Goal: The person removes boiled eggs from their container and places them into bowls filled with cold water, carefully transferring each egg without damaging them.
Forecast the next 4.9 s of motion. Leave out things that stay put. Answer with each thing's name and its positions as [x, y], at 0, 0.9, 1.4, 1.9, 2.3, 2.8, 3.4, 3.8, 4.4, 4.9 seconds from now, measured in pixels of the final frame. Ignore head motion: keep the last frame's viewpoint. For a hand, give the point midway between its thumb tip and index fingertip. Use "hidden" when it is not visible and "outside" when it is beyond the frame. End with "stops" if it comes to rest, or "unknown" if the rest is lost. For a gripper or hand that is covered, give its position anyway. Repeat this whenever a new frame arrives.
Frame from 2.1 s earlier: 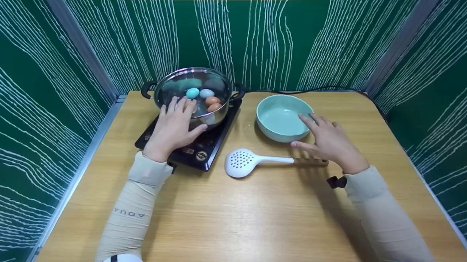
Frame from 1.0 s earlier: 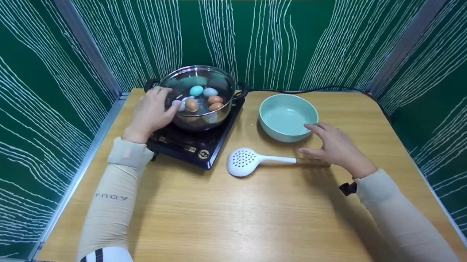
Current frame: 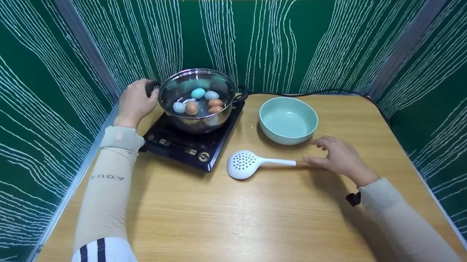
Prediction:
white slotted spoon with wooden handle: [262, 161] [261, 161] [261, 161] [260, 159] [260, 157] [259, 154] [261, 140] [260, 136] [261, 116] [261, 98]
left hand: [164, 85] [159, 88] [160, 88] [160, 88] [161, 91] [161, 93] [164, 94] stops
right hand: [316, 150] [311, 164] [312, 166] [312, 161] [313, 156] [313, 153] [319, 147] [318, 146] [317, 135] [318, 121]

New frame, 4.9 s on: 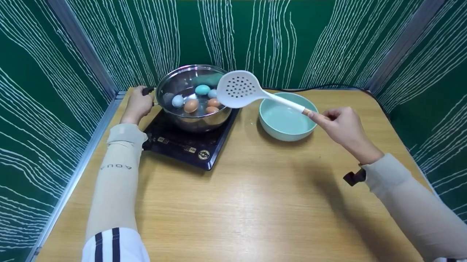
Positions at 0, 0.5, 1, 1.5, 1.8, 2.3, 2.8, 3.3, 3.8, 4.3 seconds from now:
white slotted spoon with wooden handle: [263, 94] [255, 83] [242, 76] [233, 72] [228, 72] [226, 78] [226, 82] [217, 90] [207, 102] [201, 105]
brown egg: [191, 106] [191, 106] [191, 106] [191, 106] [191, 106] [191, 106] [191, 106] [185, 109] [178, 112] [177, 112]
right hand: [321, 117] [314, 104] [303, 93] [289, 86] [282, 84] [275, 83] [266, 82] [257, 85] [247, 95] [244, 101]

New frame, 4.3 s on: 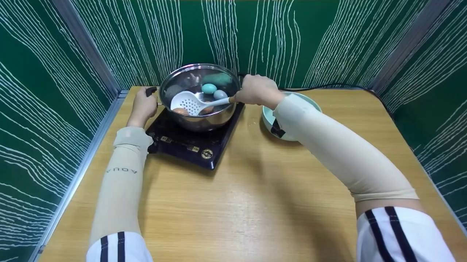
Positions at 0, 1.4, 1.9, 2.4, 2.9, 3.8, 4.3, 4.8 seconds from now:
white slotted spoon with wooden handle: [205, 104] [220, 87] [230, 85] [238, 83] [249, 81] [275, 78] [290, 80] [299, 85]
brown egg: [180, 111] [188, 83] [197, 81] [206, 78] [217, 75] [243, 71] [258, 72] [270, 76]
right hand: [248, 100] [269, 91] [279, 89] [289, 87] [302, 87] [330, 85] [344, 88] [355, 95]

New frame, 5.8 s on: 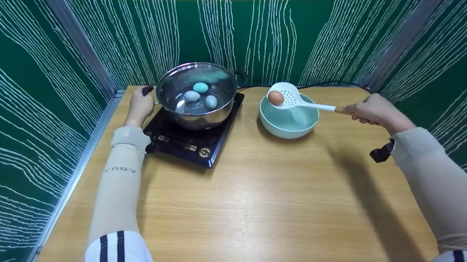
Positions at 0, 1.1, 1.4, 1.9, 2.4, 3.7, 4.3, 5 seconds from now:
white slotted spoon with wooden handle: [304, 103] [302, 114] [302, 114] [303, 106] [304, 102] [296, 74] [282, 62] [265, 60]
brown egg: [276, 98] [276, 114] [276, 119] [280, 119] stops
right hand: [353, 113] [350, 120] [350, 120] [354, 115] [353, 112] [347, 88] [334, 76] [319, 69]

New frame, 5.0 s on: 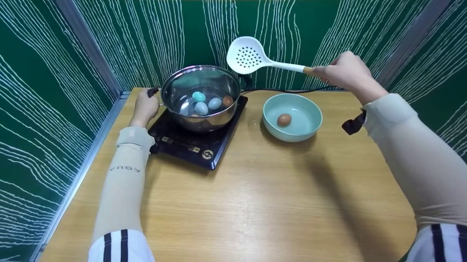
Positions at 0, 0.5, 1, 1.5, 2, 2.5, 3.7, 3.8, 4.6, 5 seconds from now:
white slotted spoon with wooden handle: [269, 63] [254, 67] [242, 72] [234, 79] [232, 82] [230, 85] [218, 106] [217, 105] [218, 103] [223, 98]
pale blue egg: [201, 108] [201, 108] [201, 108] [201, 108] [201, 108] [201, 108] [197, 110] [196, 110] [195, 106] [198, 100]
right hand: [323, 73] [308, 73] [295, 77] [284, 83] [279, 82] [274, 80] [260, 92] [260, 93] [265, 91] [271, 88]

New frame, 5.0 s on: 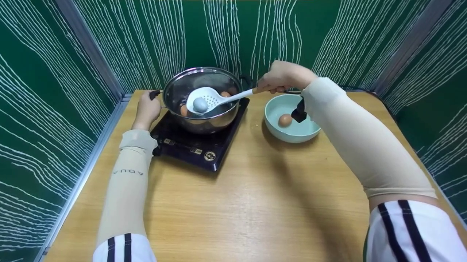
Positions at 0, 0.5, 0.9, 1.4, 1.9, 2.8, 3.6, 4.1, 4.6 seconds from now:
white slotted spoon with wooden handle: [224, 100] [229, 91] [236, 87] [243, 83] [250, 84] [264, 82] [276, 84] [287, 87] [296, 92]
pale blue egg: [200, 105] [206, 93] [212, 88] [218, 83] [226, 84] [238, 80] [251, 81] [262, 83] [271, 87]
right hand: [272, 90] [279, 87] [285, 86] [292, 84] [302, 87] [316, 87] [329, 91] [342, 96] [351, 102]

